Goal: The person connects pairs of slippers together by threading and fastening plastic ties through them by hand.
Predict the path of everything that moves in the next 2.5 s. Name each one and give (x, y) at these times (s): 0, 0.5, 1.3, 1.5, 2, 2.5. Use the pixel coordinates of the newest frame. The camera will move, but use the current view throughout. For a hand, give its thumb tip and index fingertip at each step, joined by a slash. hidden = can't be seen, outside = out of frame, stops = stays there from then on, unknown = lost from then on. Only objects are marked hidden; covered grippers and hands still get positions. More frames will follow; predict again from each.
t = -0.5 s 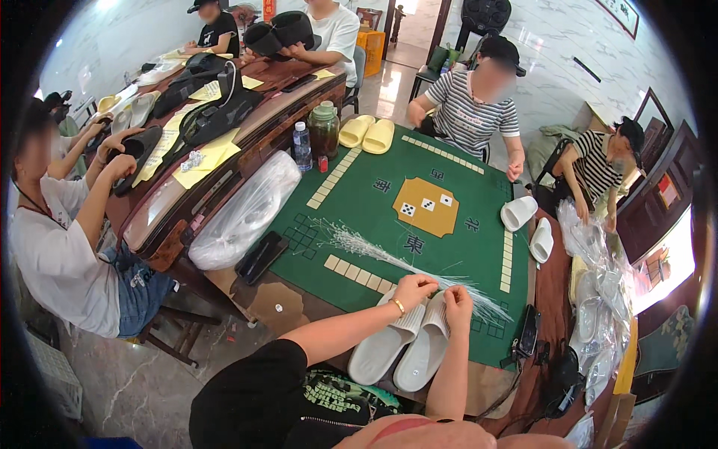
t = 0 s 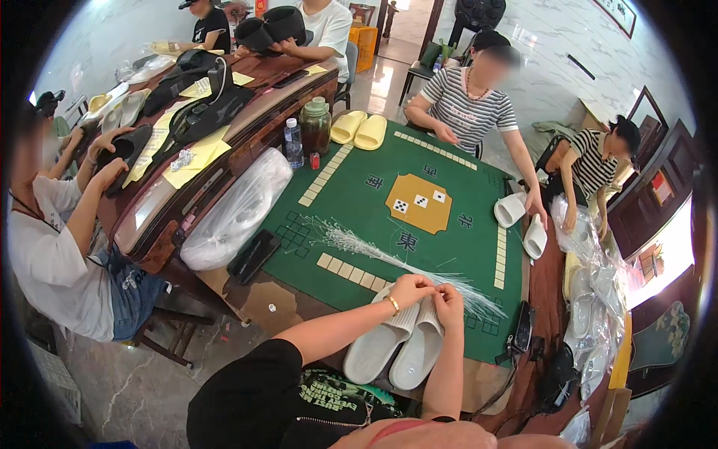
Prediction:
right hand: (436, 291)/(437, 293) (441, 289)/(442, 289) (436, 291)/(437, 290) (439, 290)/(440, 289) (430, 291)/(431, 289) (495, 294)/(494, 289)

